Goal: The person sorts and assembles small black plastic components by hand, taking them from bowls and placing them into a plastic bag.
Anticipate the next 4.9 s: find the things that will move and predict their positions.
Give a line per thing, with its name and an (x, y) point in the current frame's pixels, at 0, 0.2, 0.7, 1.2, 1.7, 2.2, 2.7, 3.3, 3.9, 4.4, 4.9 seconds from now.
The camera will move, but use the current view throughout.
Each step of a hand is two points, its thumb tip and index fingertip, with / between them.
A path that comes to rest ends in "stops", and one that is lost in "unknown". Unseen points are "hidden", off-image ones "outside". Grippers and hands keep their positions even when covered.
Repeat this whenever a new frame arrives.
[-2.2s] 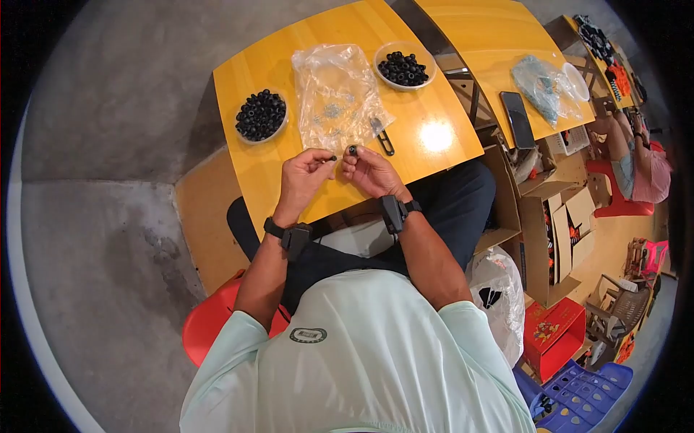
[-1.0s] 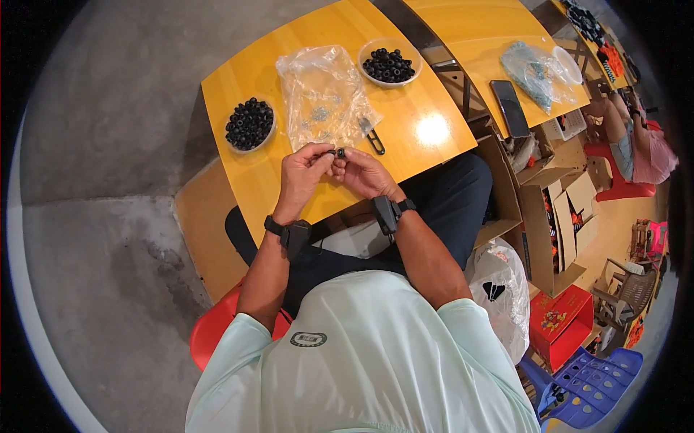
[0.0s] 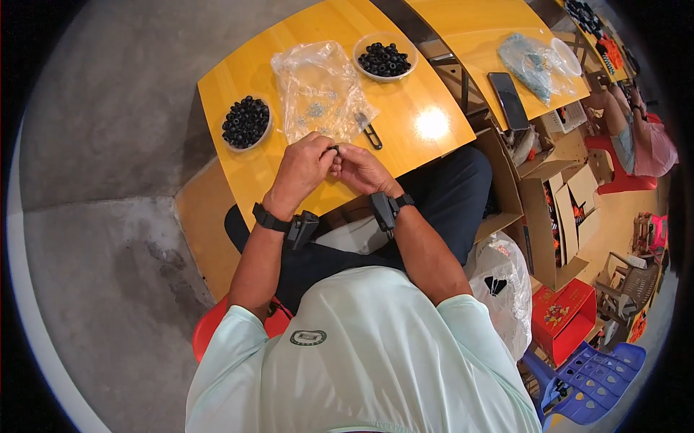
black plastic sleeve: (336, 148) (337, 149) hidden hidden hidden (341, 151) (344, 147) (338, 159) (332, 171) stops
left hand: (332, 152)/(332, 147) (336, 153)/(336, 149) (343, 151)/(344, 145) (344, 149)/(343, 144) (339, 155)/(338, 148) (342, 161)/(341, 154) (350, 154)/(345, 153) (328, 150)/(335, 150) (332, 178)/(328, 166) (330, 181)/(329, 173) (329, 184)/(328, 174)
right hand: (342, 146)/(335, 153) (343, 146)/(337, 155) (347, 146)/(341, 154) (348, 147)/(341, 154) (344, 147)/(337, 157) (349, 143)/(338, 154) (351, 142)/(339, 152) (318, 166)/(316, 173) (339, 162)/(327, 175) (337, 167)/(329, 184) (334, 170)/(329, 186)

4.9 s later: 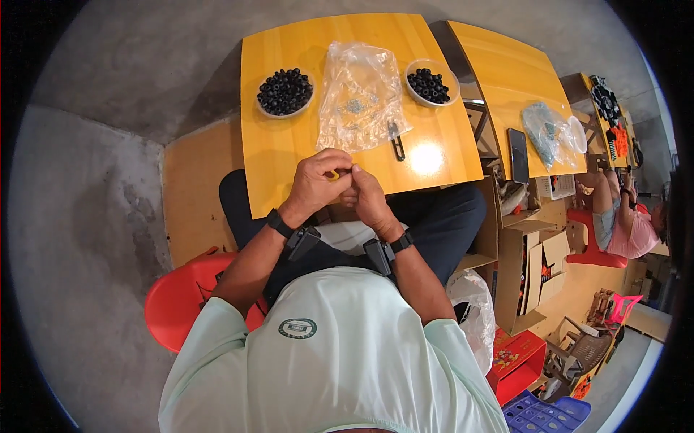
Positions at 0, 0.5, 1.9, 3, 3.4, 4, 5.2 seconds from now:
black plastic sleeve: (353, 169) (354, 170) (354, 166) hidden hidden (369, 166) hidden
left hand: (348, 176)/(350, 166) (351, 174)/(354, 166) (350, 174)/(355, 161) (364, 170)/(366, 172) (353, 168)/(357, 177) (326, 162)/(328, 169) (329, 170)/(325, 176)
right hand: (355, 165)/(345, 179) (360, 164)/(346, 177) (366, 157)/(347, 171) (342, 176)/(332, 179) (339, 180)/(331, 180) (381, 156)/(362, 173) (517, 224)/(503, 221)

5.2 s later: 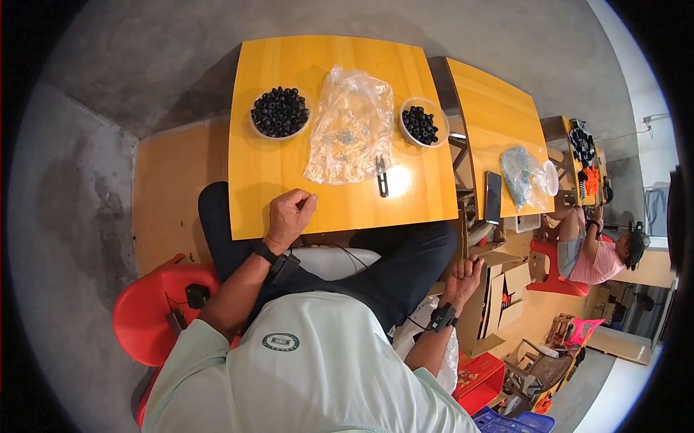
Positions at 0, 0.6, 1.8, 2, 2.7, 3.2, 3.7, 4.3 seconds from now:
left hand: (314, 197)/(309, 203) (314, 198)/(309, 204) (301, 183)/(301, 189) (273, 141)/(272, 142) (272, 128)/(268, 119) (304, 169)/(302, 166) (323, 193)/(318, 191) (297, 134)/(294, 130)
right hand: (485, 261)/(473, 258) (470, 276)/(465, 272) (372, 172)/(363, 168) (381, 172)/(369, 167) (373, 172)/(361, 167) (369, 172)/(358, 166) (378, 177)/(366, 176) (378, 177)/(365, 171)

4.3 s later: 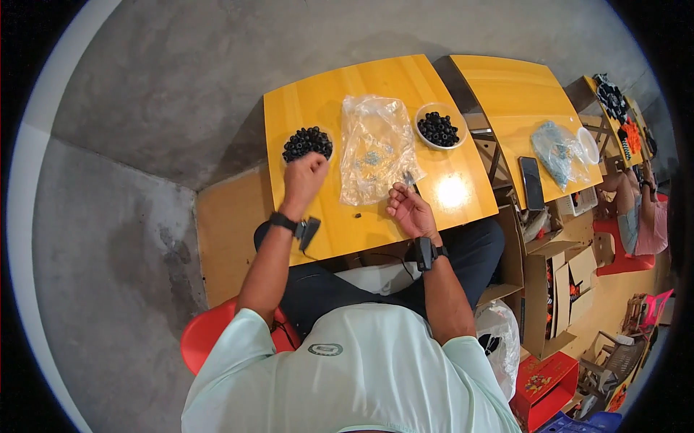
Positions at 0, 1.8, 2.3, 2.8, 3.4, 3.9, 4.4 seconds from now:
left hand: (327, 166)/(323, 163) (391, 197)/(397, 189) (391, 197)/(396, 193) (395, 197)/(397, 193) (387, 182)/(386, 180) (384, 160)/(382, 161) (375, 157)/(375, 155)

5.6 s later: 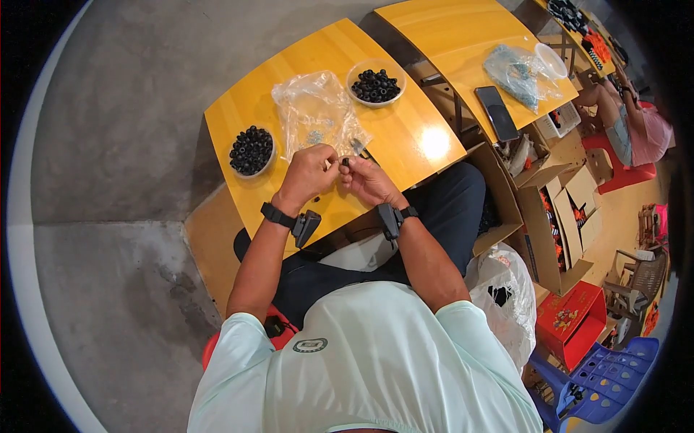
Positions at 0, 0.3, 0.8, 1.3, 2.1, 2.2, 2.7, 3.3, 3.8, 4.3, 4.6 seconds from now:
small black plastic plug: (317, 199) (317, 199) hidden hidden (325, 186) (328, 176) (342, 168) (343, 165) (340, 159) (341, 162) (334, 162)
left hand: (336, 163)/(333, 161) (339, 165)/(337, 162) (343, 164)/(345, 159) (339, 167)/(341, 164) (324, 192)/(324, 189) (328, 182)/(328, 179) (342, 172)/(343, 169) (345, 171)/(346, 169) (337, 160)/(342, 149) (339, 164)/(341, 157) (336, 167)/(336, 162)

